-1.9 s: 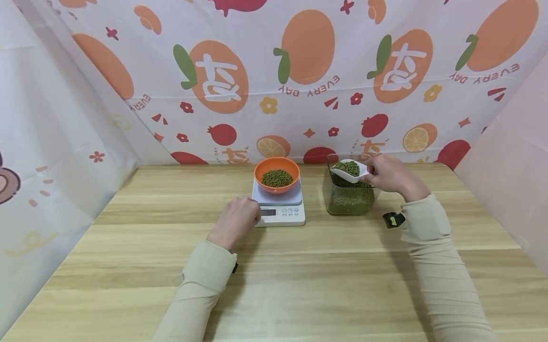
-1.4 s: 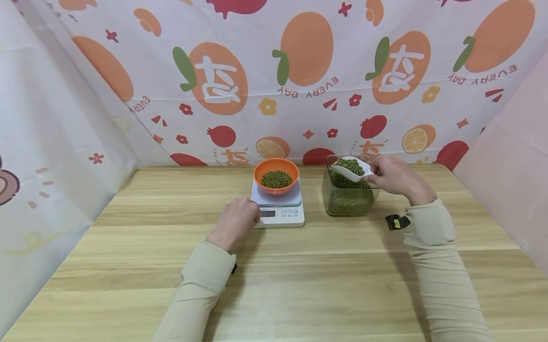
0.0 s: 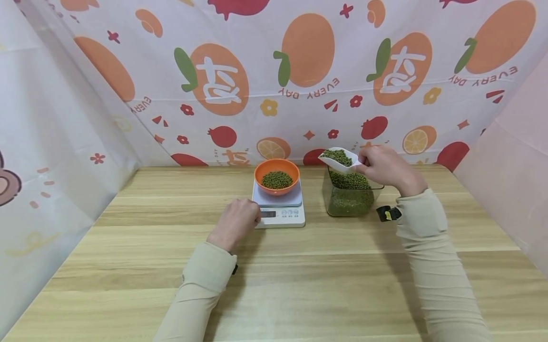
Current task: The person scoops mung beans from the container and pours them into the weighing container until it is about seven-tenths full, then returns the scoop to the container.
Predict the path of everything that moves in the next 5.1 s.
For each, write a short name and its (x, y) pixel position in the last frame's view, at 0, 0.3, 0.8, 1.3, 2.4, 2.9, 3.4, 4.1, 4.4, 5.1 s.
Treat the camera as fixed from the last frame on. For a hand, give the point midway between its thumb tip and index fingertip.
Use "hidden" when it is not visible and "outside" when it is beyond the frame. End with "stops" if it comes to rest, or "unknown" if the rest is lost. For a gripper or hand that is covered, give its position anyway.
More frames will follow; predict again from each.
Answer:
white plastic scoop: (341, 160) (332, 159) (319, 158) (309, 160) (300, 162) stops
right hand: (345, 170) (336, 169) (325, 167) (313, 168) (303, 169) (302, 168) (300, 169) (298, 169) (299, 168) (300, 164)

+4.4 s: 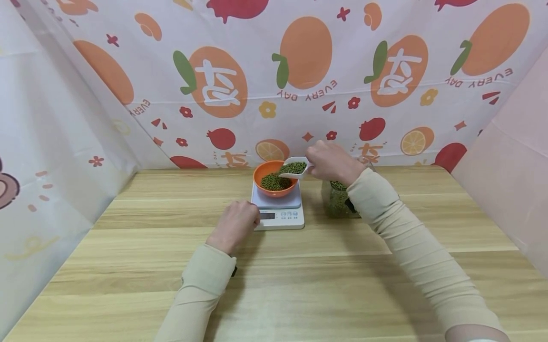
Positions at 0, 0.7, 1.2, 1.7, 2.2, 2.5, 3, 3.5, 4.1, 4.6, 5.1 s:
white plastic scoop: (295, 167) (297, 166) (296, 166) (293, 166) (293, 163) (292, 163) (291, 163) (291, 163) (292, 163) (295, 158) (300, 150)
right hand: (297, 169) (299, 165) (297, 163) (296, 163) (295, 161) (293, 160) (293, 159) (294, 158) (293, 159) (295, 155) (301, 151)

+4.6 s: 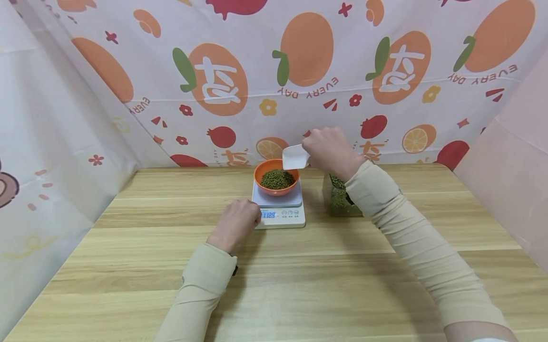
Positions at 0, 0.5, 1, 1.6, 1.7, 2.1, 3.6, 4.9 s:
white plastic scoop: (295, 157) (301, 148) (308, 150) (321, 149) (323, 150) (328, 150) (348, 156) (357, 165)
right hand: (295, 153) (302, 149) (312, 149) (326, 151) (327, 151) (329, 154) (351, 157) (358, 162)

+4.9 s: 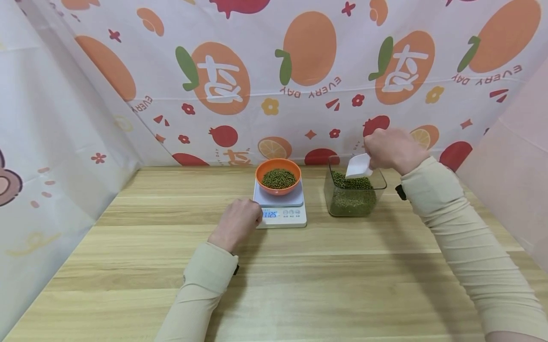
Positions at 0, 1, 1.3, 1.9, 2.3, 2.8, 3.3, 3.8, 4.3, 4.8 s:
white plastic scoop: (360, 165) (366, 178) (365, 182) (363, 186) (359, 187) (356, 188) (356, 188) (356, 188) (353, 186) (351, 186)
right hand: (361, 162) (363, 174) (360, 175) (358, 181) (353, 182) (350, 185) (349, 186) (347, 185) (344, 184) (342, 183)

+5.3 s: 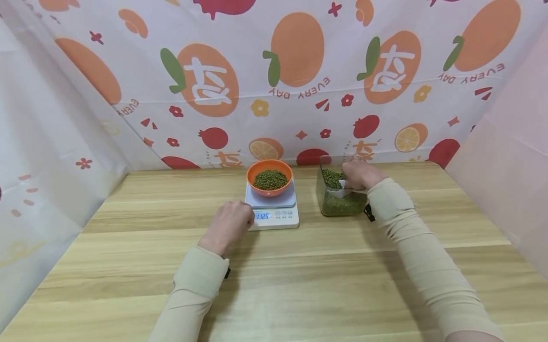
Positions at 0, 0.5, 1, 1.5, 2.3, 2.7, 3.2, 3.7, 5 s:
white plastic scoop: (342, 185) (339, 184) (337, 184) (337, 180) (340, 177) (340, 176) (341, 173) (343, 170) (342, 162)
right hand: (335, 183) (336, 184) (335, 187) (335, 184) (341, 182) (341, 180) (343, 178) (348, 175) (346, 169)

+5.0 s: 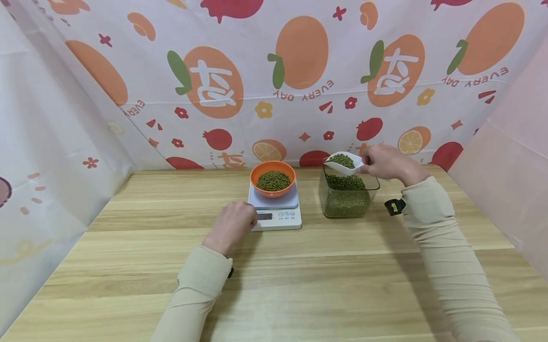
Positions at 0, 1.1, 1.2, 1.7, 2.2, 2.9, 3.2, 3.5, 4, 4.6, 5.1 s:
white plastic scoop: (345, 163) (321, 157) (318, 156) (308, 155) (302, 157) (293, 165) (290, 167) (289, 168) (289, 162) (291, 159) (293, 160)
right hand: (349, 170) (329, 164) (326, 162) (315, 160) (307, 160) (295, 166) (292, 167) (289, 167) (287, 162) (288, 156) (292, 157)

